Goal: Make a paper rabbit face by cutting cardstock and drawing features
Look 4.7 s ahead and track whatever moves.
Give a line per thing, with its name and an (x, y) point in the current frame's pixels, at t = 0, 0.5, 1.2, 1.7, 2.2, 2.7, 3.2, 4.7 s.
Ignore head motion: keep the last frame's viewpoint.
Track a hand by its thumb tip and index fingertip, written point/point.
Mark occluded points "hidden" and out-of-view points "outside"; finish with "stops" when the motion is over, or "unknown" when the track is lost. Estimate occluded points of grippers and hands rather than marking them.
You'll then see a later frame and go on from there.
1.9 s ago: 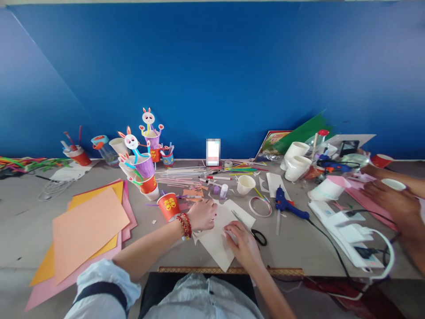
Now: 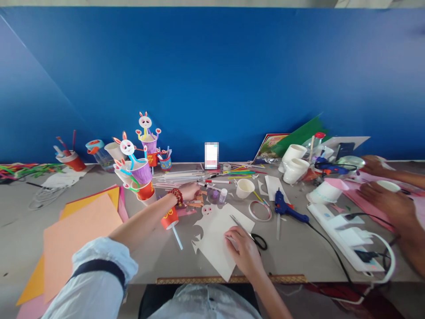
small orange cardstock piece: (194, 202) (194, 202) (194, 202) (194, 202) (192, 194) (212, 202) (227, 219) (220, 239)
left hand: (200, 196)/(200, 192) (198, 189)/(197, 185) (192, 196)/(191, 192) (188, 195)/(189, 193) (188, 187)/(189, 189) (206, 197)/(209, 194) (219, 212)/(224, 210) (225, 291)/(220, 251)
right hand: (230, 238)/(226, 239) (230, 238)/(226, 239) (230, 238)/(226, 240) (230, 238)/(226, 240) (231, 239)/(226, 240) (223, 212)/(228, 200) (281, 207)/(276, 201) (228, 247)/(222, 241)

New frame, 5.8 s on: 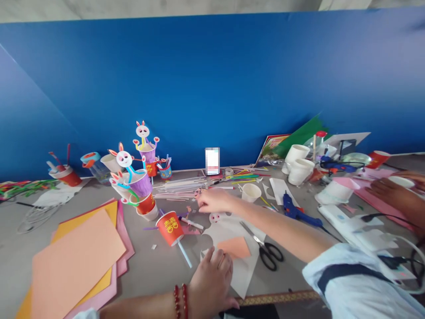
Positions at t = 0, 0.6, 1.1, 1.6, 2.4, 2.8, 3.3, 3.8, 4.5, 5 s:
red paper cup with blue straw: (171, 229) (169, 224) (171, 224) (173, 215) (176, 216) stops
white marker with black cap: (222, 188) (222, 188) (222, 188) (222, 188) (222, 188) (221, 186) (219, 177) (234, 233) (267, 250) (253, 253)
white marker with purple cap: (193, 223) (196, 218) (202, 214) stops
left hand: (244, 309)/(232, 259) (186, 235)/(190, 227) (180, 238)/(189, 230) (171, 234)/(184, 231) (178, 232)/(187, 228) (181, 234)/(191, 229) (178, 231)/(186, 229) (216, 245)/(212, 249) (225, 295)/(224, 285) (224, 280)/(225, 260)
right hand: (203, 206)/(203, 205) (202, 225)/(205, 223) (258, 165)/(261, 171) (262, 177)/(266, 183) (263, 177)/(262, 179) (219, 186)/(221, 185) (225, 175)/(226, 175) (237, 230)/(240, 231) (253, 244)/(255, 251) (236, 249)/(239, 252)

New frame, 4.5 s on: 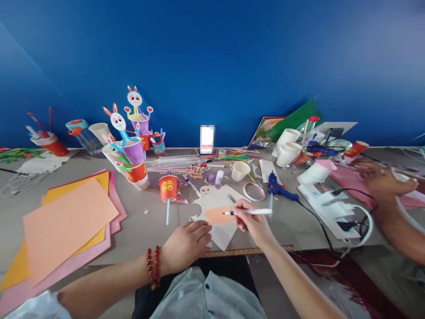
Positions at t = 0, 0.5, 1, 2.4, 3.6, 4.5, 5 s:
white marker with black cap: (249, 212) (237, 216) (232, 216) stops
left hand: (209, 246)/(209, 240) (209, 237)/(211, 223) stops
right hand: (237, 206)/(238, 213) (222, 213)/(225, 215) (220, 213)/(221, 217) (218, 212)/(220, 217) (219, 217)/(221, 221) (220, 212)/(221, 216) (219, 213)/(220, 218)

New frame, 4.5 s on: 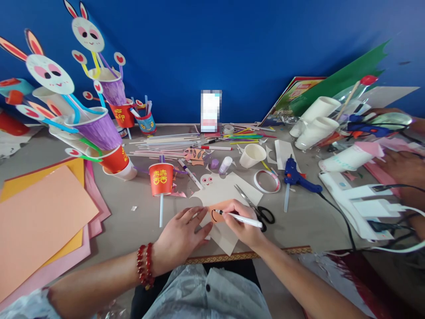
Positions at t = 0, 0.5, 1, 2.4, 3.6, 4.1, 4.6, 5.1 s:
white marker with black cap: (241, 219) (240, 219) (240, 219) (247, 221) (245, 218) (245, 218) (245, 221) (250, 222)
right hand: (225, 212)/(227, 217) (223, 213)/(225, 219) (224, 212)/(225, 217) (230, 216)/(234, 223) (230, 211)/(234, 218) (229, 212)/(233, 218) (230, 216)/(234, 222) (234, 217)/(238, 225)

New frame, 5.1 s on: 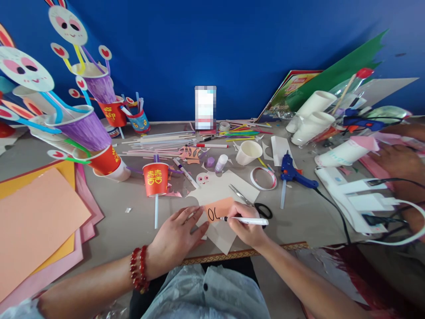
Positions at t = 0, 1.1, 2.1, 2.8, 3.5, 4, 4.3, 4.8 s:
right hand: (230, 215)/(234, 224) (226, 210)/(230, 216) (231, 215)/(235, 224) (229, 217)/(234, 225) (230, 217)/(234, 225) (231, 217)/(235, 224) (233, 212)/(235, 219) (225, 209)/(230, 215)

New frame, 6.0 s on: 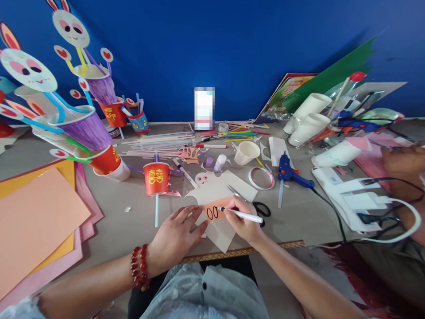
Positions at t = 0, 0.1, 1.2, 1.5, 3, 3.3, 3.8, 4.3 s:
white marker with black cap: (241, 214) (241, 215) (253, 218) (251, 214) (269, 274) (200, 144) (216, 144) hidden
white marker with red cap: (211, 146) (211, 146) (211, 146) (211, 146) (211, 146) (211, 146) (209, 137) (220, 119)
left hand: (202, 235)/(206, 222) (202, 235)/(206, 222) (203, 236)/(207, 224) (205, 237)/(208, 227) (228, 277)/(222, 268) (178, 162)/(179, 164) (209, 147)/(207, 139) (197, 136)/(202, 135)
right hand: (227, 208)/(230, 215) (227, 208)/(230, 215) (238, 210)/(238, 207) (236, 209)/(236, 211) (245, 273)/(213, 260) (228, 238)/(217, 211) (240, 233)/(227, 225) (251, 219)/(240, 204)

